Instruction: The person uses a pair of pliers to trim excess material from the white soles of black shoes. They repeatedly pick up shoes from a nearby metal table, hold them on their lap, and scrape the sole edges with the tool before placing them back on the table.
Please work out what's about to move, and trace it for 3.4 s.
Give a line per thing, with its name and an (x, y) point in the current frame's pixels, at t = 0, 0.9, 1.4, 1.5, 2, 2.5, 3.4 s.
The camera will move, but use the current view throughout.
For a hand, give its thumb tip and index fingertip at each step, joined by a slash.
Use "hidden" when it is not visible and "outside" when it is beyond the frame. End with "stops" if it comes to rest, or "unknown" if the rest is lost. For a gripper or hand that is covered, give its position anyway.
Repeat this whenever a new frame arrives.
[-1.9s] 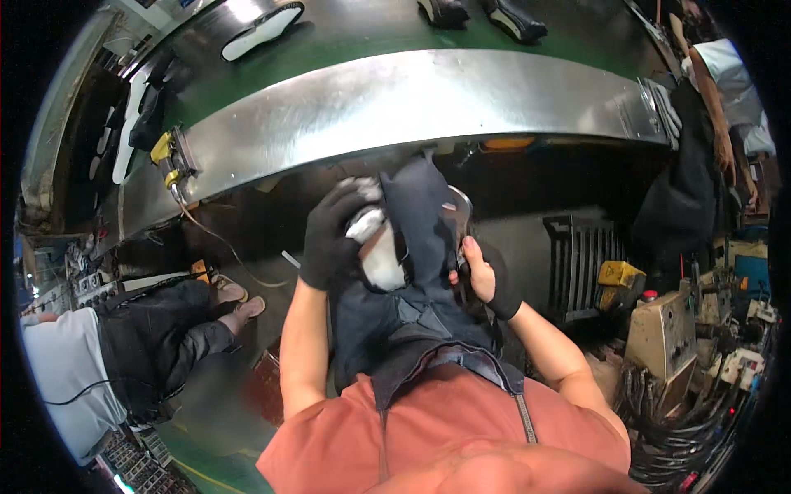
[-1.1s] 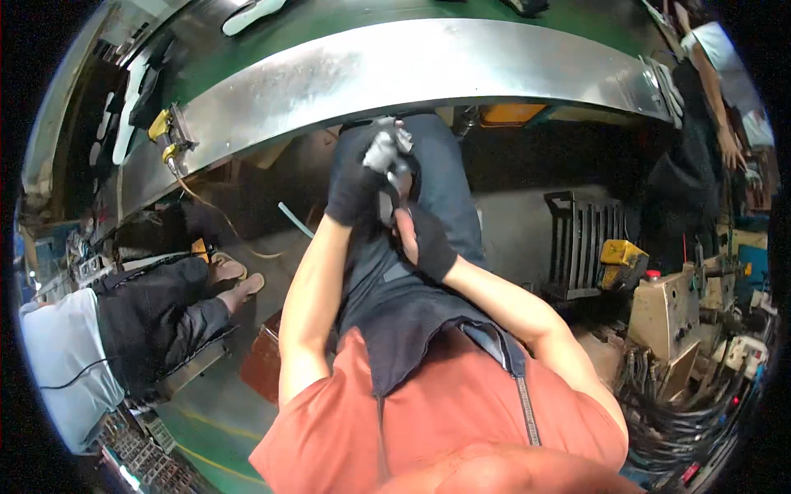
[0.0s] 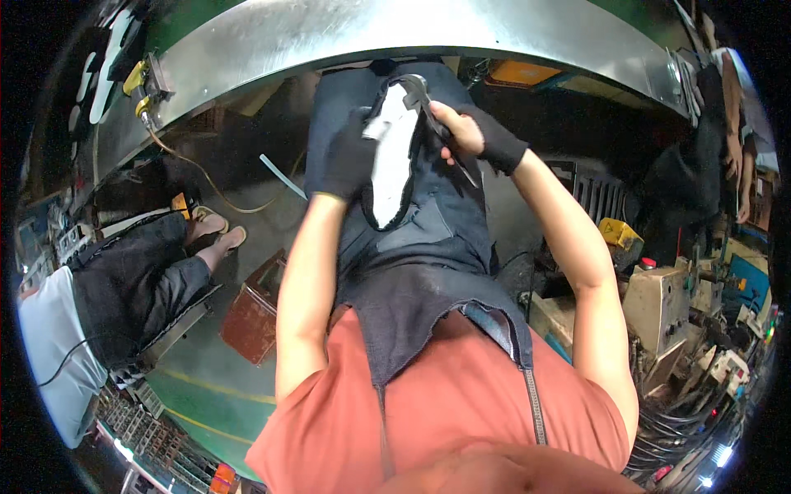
metal pliers: (433, 117) (374, 108) (417, 184) (387, 182) (442, 174) (463, 171) (391, 225)
black shoe with white sole: (394, 154) (383, 160) (399, 158) (401, 154) (398, 158) (407, 143) (392, 130)
left hand: (383, 125)/(371, 113) (391, 138)/(363, 107) (397, 193)/(389, 188) (401, 198)/(386, 180) (389, 224)/(361, 183) (383, 159)/(386, 161) (379, 143)/(375, 130)
right hand: (433, 102)/(429, 136) (399, 128)/(423, 134) (432, 201)/(447, 215) (411, 210)/(422, 211) (455, 194)/(465, 206) (479, 188)/(470, 197) (415, 223)/(418, 196)

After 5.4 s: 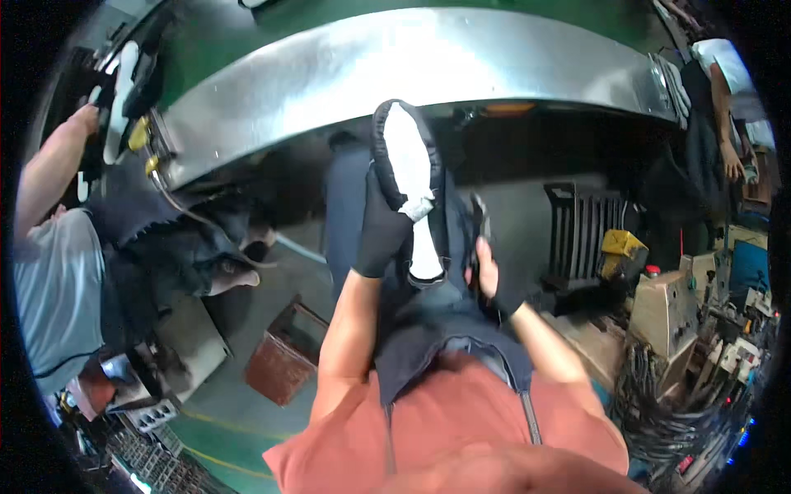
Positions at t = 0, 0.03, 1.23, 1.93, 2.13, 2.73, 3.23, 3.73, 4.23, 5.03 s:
metal pliers: (480, 228) (474, 237) (448, 174) (469, 220) (428, 252) hidden hidden hidden (420, 181) (412, 191)
black shoe with white sole: (410, 191) (407, 174) (228, 8) (228, 8) (228, 8) hidden hidden hidden hidden hidden
black shoe with white sole: (256, 2) (256, 2) outside (392, 241) (402, 252) (386, 286) (401, 291) (408, 286) (383, 220) (393, 212)
left hand: (429, 193)/(393, 147) (429, 174)/(398, 127) (321, 3)/outside (384, 177)/(390, 180) (367, 173)/(412, 187) (415, 334)/(359, 257) (435, 317)/(391, 272) (393, 258)/(384, 224) (362, 196)/(363, 183) (384, 175)/(364, 165)
right hand: (477, 240)/(466, 252) (473, 243)/(462, 252) (450, 166)/(445, 194) (481, 244)/(469, 266) (450, 273)/(427, 263) (431, 327)/(424, 311) (457, 337)/(458, 313) (468, 318)/(462, 282) (415, 172)/(424, 194) (427, 202)/(464, 182)

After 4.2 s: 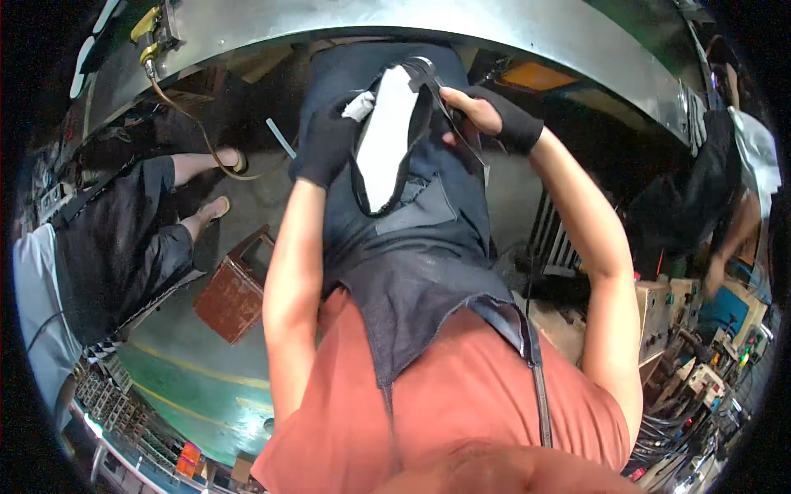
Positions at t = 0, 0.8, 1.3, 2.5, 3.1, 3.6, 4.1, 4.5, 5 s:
metal pliers: (442, 105) (439, 105) (445, 189) (455, 168) (465, 149) (456, 140) (413, 186) (456, 128) (464, 132)
black shoe with white sole: (391, 138) (403, 141) (416, 148) (405, 141) (439, 127) (432, 112) (429, 112) (439, 127) (443, 119)
left hand: (376, 107)/(377, 97) (400, 98)/(379, 84) (392, 172)/(393, 179) (407, 199)/(376, 154) (438, 171)/(408, 123) (419, 126)/(386, 101) (404, 127)/(406, 97) (394, 106)/(415, 105) (444, 103)/(422, 91)
right hand: (442, 93)/(442, 122) (455, 118)/(494, 114) (461, 196)/(466, 219) (472, 191)/(475, 202) (489, 165)/(488, 173) (473, 143)/(495, 171) (444, 195)/(455, 179) (481, 146)/(497, 150) (480, 151)/(491, 151)

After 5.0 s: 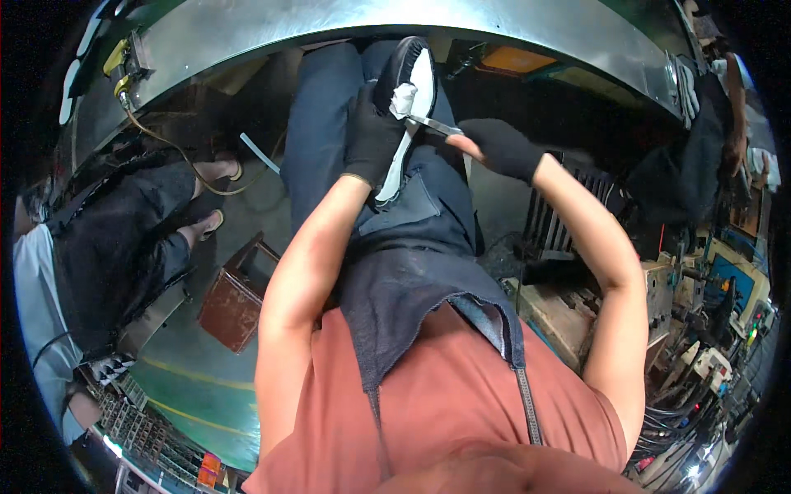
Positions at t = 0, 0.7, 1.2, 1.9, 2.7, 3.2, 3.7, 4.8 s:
metal pliers: (435, 126) (443, 134) (419, 138) (436, 170) (426, 121) (442, 152) (400, 121) hidden
black shoe with white sole: (404, 117) (405, 131) (403, 126) outside outside stops
black shoe with white sole: hidden hidden hidden outside outside (310, 110) (378, 127) (367, 173)
left hand: (411, 98)/(389, 88) (400, 137)/(373, 103) (413, 155)/(379, 98) outside outside (272, 79)/(271, 54) (353, 31)/(397, 60) (383, 192)/(346, 114)
right hand: (452, 144)/(466, 143) (457, 148)/(475, 149) (439, 152)/(460, 141) (444, 168)/(430, 201) (436, 114)/(423, 135) (456, 147)/(434, 182) (412, 115)/(384, 141) (383, 237)/(380, 209)

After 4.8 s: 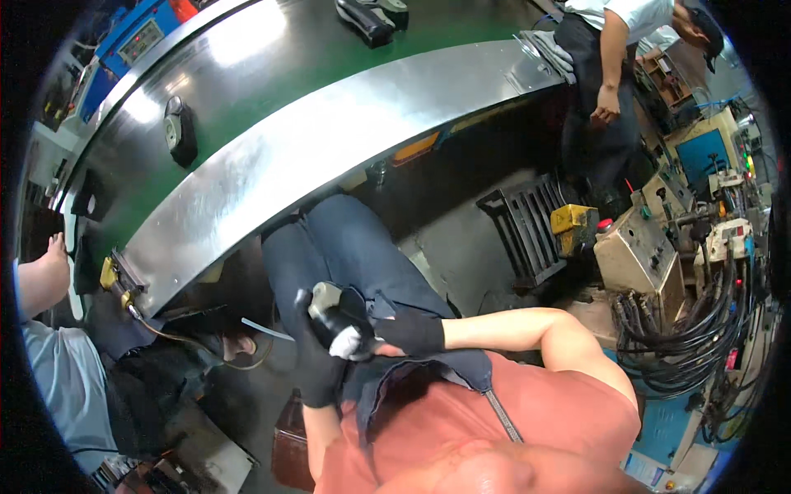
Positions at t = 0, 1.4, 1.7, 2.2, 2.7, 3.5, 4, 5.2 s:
metal pliers: hidden (340, 249) (342, 276) (322, 262) (351, 295) (366, 298) (398, 264) (368, 277)
black shoe with white sole: (340, 319) (339, 286) (344, 292) (336, 282) (342, 287) (340, 281) (346, 278) (342, 266)
left hand: (353, 328)/(304, 287) (325, 289)/(315, 277) (335, 297)/(334, 276) (332, 273)/(304, 260) (351, 304)/(351, 299) (374, 319)/(343, 302) (343, 282)/(319, 271) (346, 277)/(322, 254)
right hand: (375, 355)/(363, 337) (347, 249)/(355, 266) (360, 275)/(375, 266) (340, 276)/(354, 273) (368, 304)/(392, 303) (383, 304)/(394, 298) (415, 272)/(416, 290) (386, 286)/(396, 282)

